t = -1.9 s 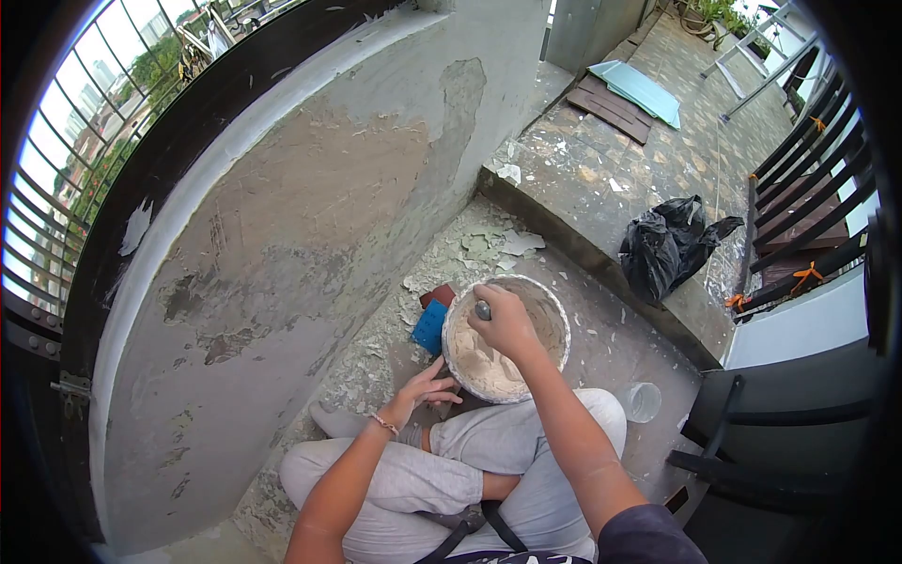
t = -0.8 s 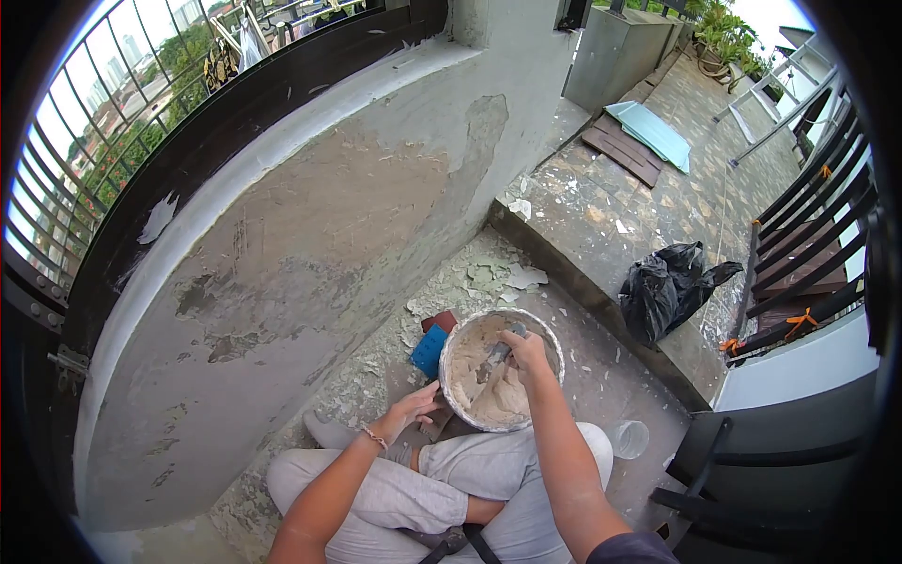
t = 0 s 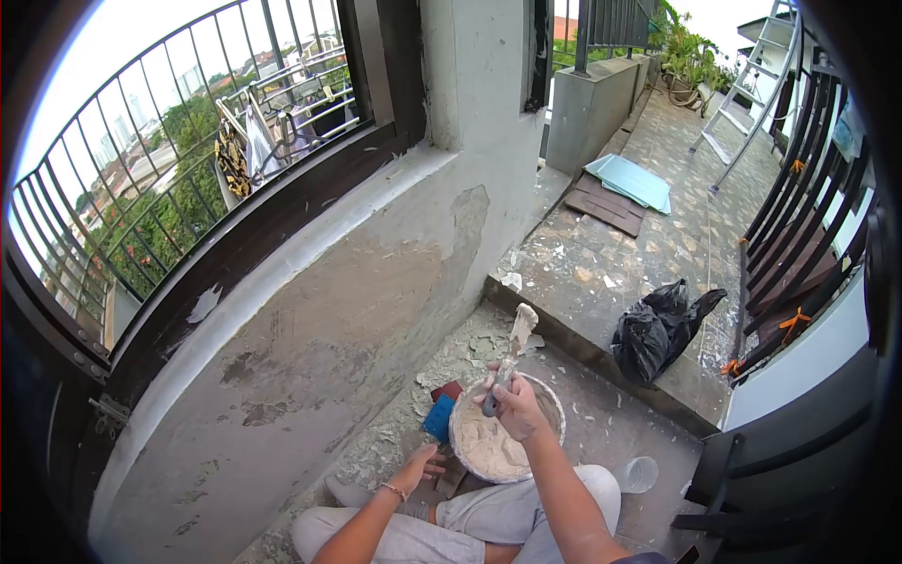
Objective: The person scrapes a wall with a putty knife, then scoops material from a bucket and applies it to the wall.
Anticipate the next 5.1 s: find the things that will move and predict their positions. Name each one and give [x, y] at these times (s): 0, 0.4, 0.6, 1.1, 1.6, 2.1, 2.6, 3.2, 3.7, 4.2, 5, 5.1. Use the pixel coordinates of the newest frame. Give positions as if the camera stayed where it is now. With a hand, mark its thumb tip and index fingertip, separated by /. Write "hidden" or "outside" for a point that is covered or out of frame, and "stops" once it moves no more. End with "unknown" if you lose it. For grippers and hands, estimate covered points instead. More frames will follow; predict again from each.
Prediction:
putty knife with grey handle: [510, 360] [518, 357] [508, 354] [517, 347] [463, 249] [472, 282] [456, 290] [464, 249] [481, 246] [486, 288] [497, 274] [491, 251]
left hand: [432, 446]/[436, 447] [437, 452]/[439, 453] [440, 454]/[440, 454] [444, 459]/[443, 458] [439, 454]/[436, 453] [437, 456]/[434, 460] [438, 460]/[433, 460] [444, 461]/[433, 461] stops
right hand: [498, 388]/[494, 369] [504, 379]/[514, 369] [502, 380]/[512, 370] [509, 379]/[523, 372] [447, 287]/[469, 276] [457, 324]/[480, 302] [451, 331]/[471, 305] [459, 294]/[478, 266] [484, 279]/[500, 260] [498, 317]/[504, 298] [509, 302]/[515, 285] [507, 281]/[509, 269]

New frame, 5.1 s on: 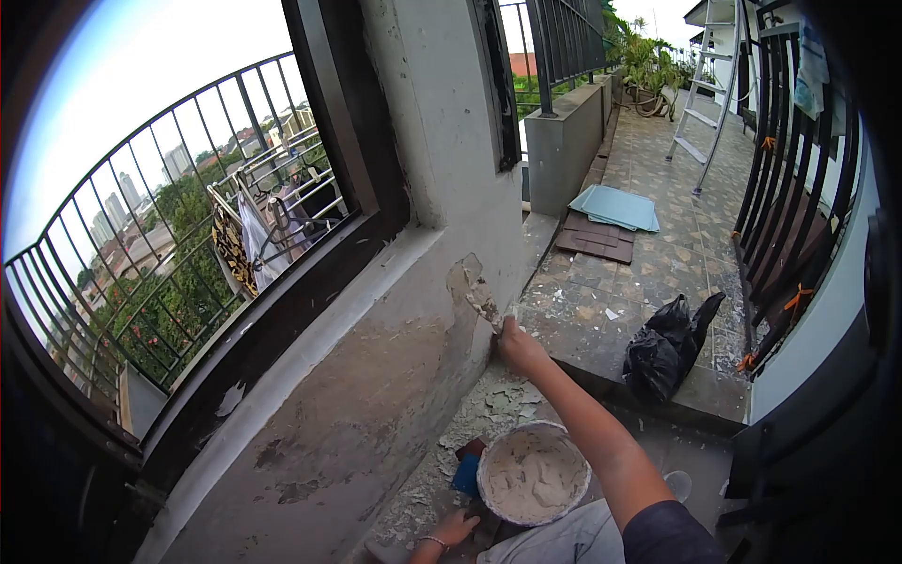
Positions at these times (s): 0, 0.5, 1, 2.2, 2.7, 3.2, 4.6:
putty knife with grey handle: [490, 313] [488, 325] [475, 302] [471, 395] [445, 381] [434, 428] [552, 474]
left hand: [478, 518]/[466, 512] [478, 518]/[465, 514] [477, 520]/[464, 515] [477, 524]/[468, 514] [478, 524]/[466, 517] [476, 527]/[465, 518] [489, 465]/[485, 477]
right hand: [510, 339]/[511, 326] [512, 341]/[512, 334] [493, 326]/[497, 313] [475, 426]/[480, 409] [425, 406]/[448, 389] [423, 465]/[429, 456] [551, 475]/[566, 469]

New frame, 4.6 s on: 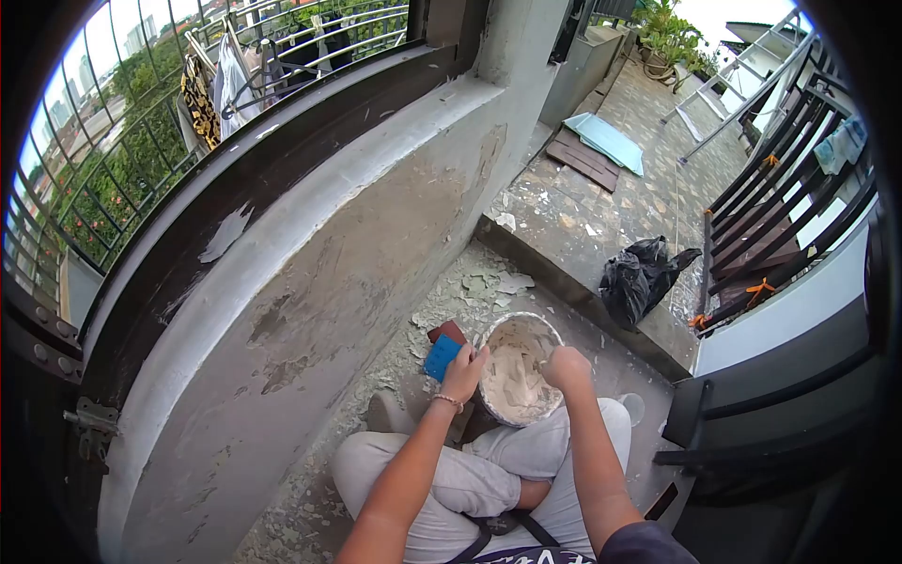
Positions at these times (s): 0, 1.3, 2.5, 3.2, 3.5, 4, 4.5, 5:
putty knife with grey handle: [541, 367] [539, 400] [537, 375] [500, 225] [454, 234] [460, 217] [489, 245] [461, 256]
white bucket of putty: [520, 369] [520, 371] [501, 371] [494, 369] [497, 369] [492, 370] stops
left hand: [483, 348]/[474, 362] [452, 335]/[475, 364] [447, 340]/[456, 347] [438, 343]/[438, 343] [446, 342]/[447, 345] [436, 343]/[436, 347] stops
right hand: [542, 368]/[554, 365] [547, 397]/[543, 402] [568, 391]/[548, 387] [477, 250]/[492, 241] [439, 268]/[463, 242] [447, 248]/[472, 223] [468, 269]/[493, 248] [460, 298]/[474, 269]

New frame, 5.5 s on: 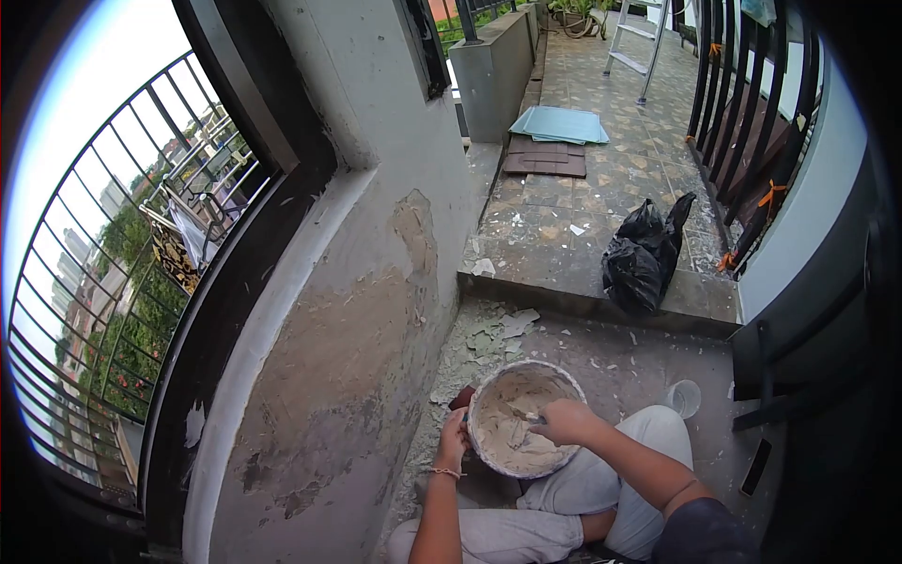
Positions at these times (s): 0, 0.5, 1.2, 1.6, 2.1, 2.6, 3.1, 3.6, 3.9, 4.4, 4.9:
putty knife with grey handle: [527, 417] [524, 428] [516, 311] [435, 240] [462, 261] [443, 306] [432, 261] [458, 222] [436, 237] [443, 214] [422, 309]
right hand: [532, 428]/[550, 428] [523, 430]/[535, 444] [516, 365]/[521, 356] [448, 278]/[454, 258] [474, 296]/[479, 278] [471, 342]/[469, 317] [443, 304]/[446, 282] [485, 253]/[480, 236] [460, 278]/[456, 258] [463, 256]/[463, 245] [435, 352]/[450, 323]

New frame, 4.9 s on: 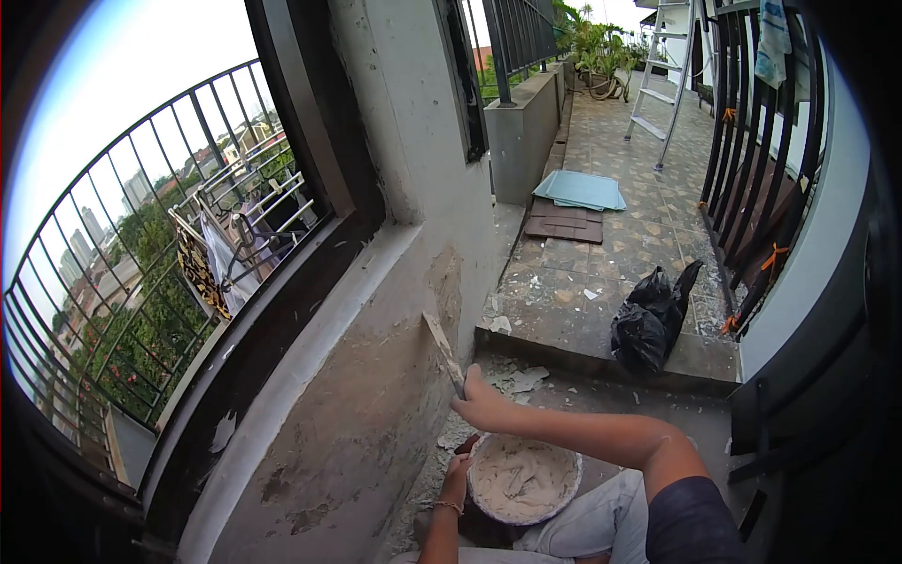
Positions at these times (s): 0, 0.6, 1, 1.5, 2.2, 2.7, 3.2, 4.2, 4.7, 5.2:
putty knife with grey handle: [447, 357] [439, 347] [464, 301] [461, 364] [458, 364] [451, 290] [481, 332] [486, 309] [462, 364] [482, 281]
right hand: [455, 397]/[471, 372] [431, 396]/[455, 356] [458, 344]/[484, 307] [479, 405]/[488, 364] [477, 404]/[480, 364] [448, 333]/[466, 292] [484, 376]/[497, 335] [487, 356]/[499, 315] [477, 406]/[475, 362] [487, 325]/[493, 295]

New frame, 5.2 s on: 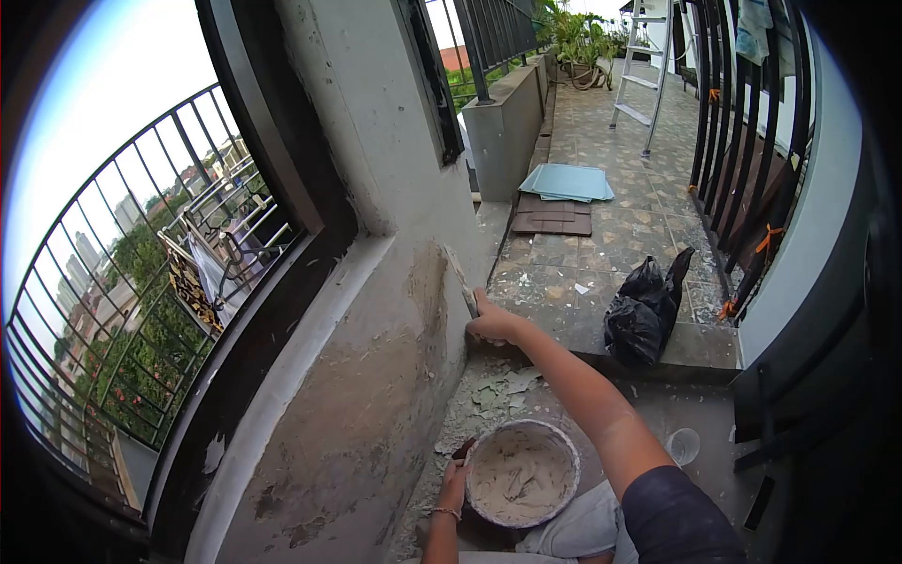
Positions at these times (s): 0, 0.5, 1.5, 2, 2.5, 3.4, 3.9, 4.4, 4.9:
putty knife with grey handle: [464, 286] [464, 354] [456, 336] [436, 370] [442, 300] [445, 302] [473, 358] [428, 327] [457, 301]
right hand: [472, 330]/[477, 298] [494, 397]/[484, 371] [448, 380]/[467, 343] [435, 416]/[444, 377] [435, 341]/[452, 312] [444, 341]/[452, 312] [487, 403]/[487, 376] [425, 377]/[441, 340] [454, 348]/[473, 302]

